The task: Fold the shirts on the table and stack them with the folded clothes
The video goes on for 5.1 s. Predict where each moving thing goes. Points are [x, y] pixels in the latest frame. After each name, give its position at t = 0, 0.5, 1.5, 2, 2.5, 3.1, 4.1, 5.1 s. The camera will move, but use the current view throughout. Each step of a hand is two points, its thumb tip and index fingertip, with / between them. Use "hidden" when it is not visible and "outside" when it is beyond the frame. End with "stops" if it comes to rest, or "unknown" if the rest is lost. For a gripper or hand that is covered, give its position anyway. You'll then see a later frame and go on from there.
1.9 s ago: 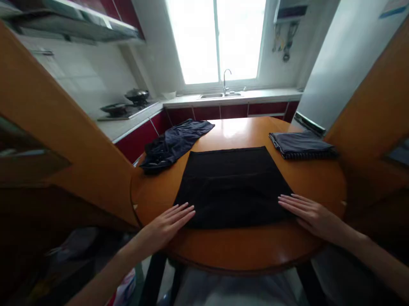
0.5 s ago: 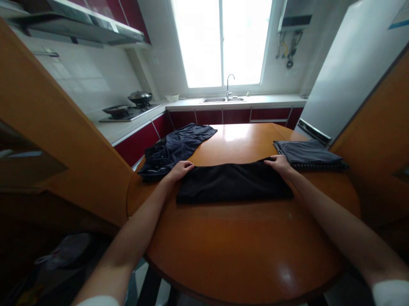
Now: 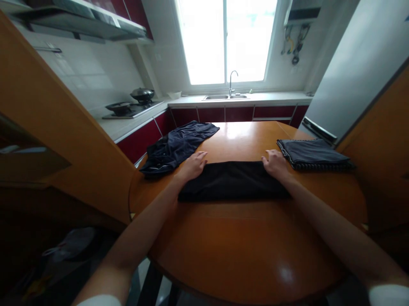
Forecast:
left hand: [207, 161]/[209, 154] [210, 177]/[210, 166] [231, 190]/[231, 178] [233, 176]/[232, 166] [226, 171]/[222, 162] [202, 165]/[201, 164] [197, 162]/[194, 165] [236, 183]/[239, 173]
right hand: [262, 157]/[264, 152] [252, 169]/[255, 160] [232, 186]/[233, 174] [237, 177]/[235, 168] [259, 165]/[264, 157] [262, 165]/[266, 159] [262, 165]/[265, 159] [237, 180]/[236, 171]

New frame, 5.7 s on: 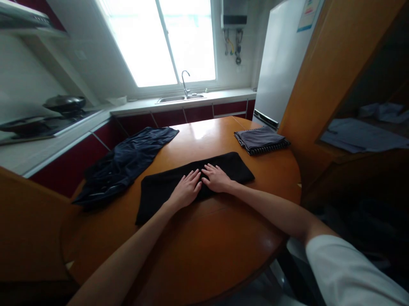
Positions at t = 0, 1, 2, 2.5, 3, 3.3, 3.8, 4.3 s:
black shirt: [199, 182] [200, 181] [197, 182] [189, 181] [176, 189] [172, 187] [168, 186] [168, 192]
right hand: [201, 179]/[200, 170] [237, 157]/[240, 157] [228, 150]/[230, 152] [185, 146]/[188, 144] [154, 192]/[152, 187] [179, 188]/[176, 169] [198, 194]/[186, 174] [202, 195]/[183, 182]

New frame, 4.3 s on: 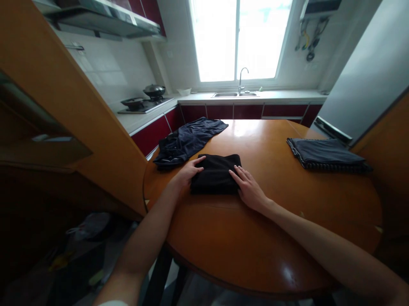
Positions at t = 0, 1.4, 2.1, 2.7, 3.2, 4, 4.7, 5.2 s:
black shirt: [216, 174] [223, 175] [224, 176] [221, 175] stops
left hand: [207, 169]/[205, 156] [219, 167]/[215, 157] [222, 170]/[221, 159] [215, 162]/[215, 156] [219, 166]/[218, 157] [218, 166]/[217, 157] [201, 158]/[200, 158] [208, 169]/[205, 167]
right hand: [243, 188]/[230, 171] [235, 156]/[233, 152] [235, 158]/[236, 156] [225, 185]/[228, 171] [231, 169]/[233, 160] [224, 181]/[223, 173] [206, 209]/[200, 193] [202, 227]/[193, 215]

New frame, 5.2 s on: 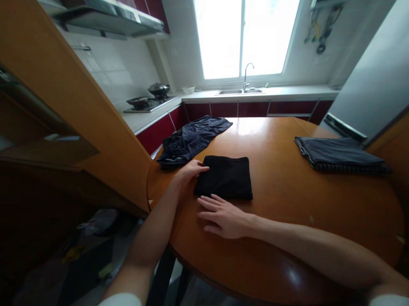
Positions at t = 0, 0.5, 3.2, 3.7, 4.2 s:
black shirt: [225, 177] [228, 172] [338, 144] [339, 144] [343, 141]
left hand: [212, 169]/[208, 167] [216, 167]/[215, 157] unknown
right hand: [205, 230]/[196, 217] [245, 174]/[245, 170] [345, 136]/[349, 141] [338, 136]/[342, 133] [357, 138]/[353, 138]

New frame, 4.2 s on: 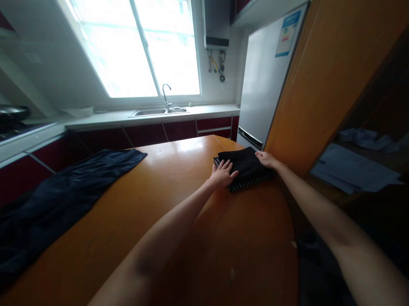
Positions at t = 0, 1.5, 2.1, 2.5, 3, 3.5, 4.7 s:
black shirt: [243, 164] [238, 179] stops
navy button-up shirt: [70, 189] [70, 189] [70, 189] [82, 197] [85, 201] [112, 203] [142, 200]
left hand: [238, 171]/[233, 162] [151, 244]/[158, 223] [92, 237]/[97, 228] [80, 237]/[78, 228] [95, 235]/[104, 216] [143, 241]/[153, 235] [106, 243]/[114, 242]
right hand: [256, 152]/[255, 152] [160, 231]/[161, 217] [160, 232]/[162, 217] unknown

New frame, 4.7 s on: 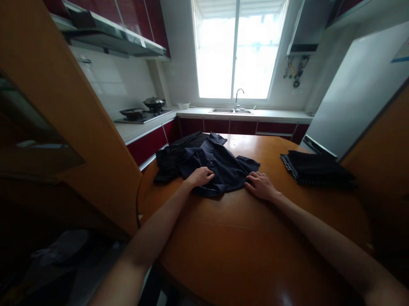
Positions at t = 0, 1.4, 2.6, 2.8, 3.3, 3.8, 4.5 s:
navy button-up shirt: [219, 166] [243, 187] [246, 201] [248, 206] [242, 209] [246, 201] [243, 200]
left hand: [214, 175]/[214, 178] [209, 170]/[210, 166] [219, 183]/[219, 185] [222, 189]/[211, 193] [210, 192]/[203, 194] [219, 186]/[211, 190] [232, 158]/[228, 157]
right hand: [246, 183]/[246, 180] [283, 190]/[287, 192] [283, 198]/[283, 201] [266, 175]/[266, 177] [228, 162]/[228, 160] [278, 154]/[281, 153] [267, 165]/[265, 160]

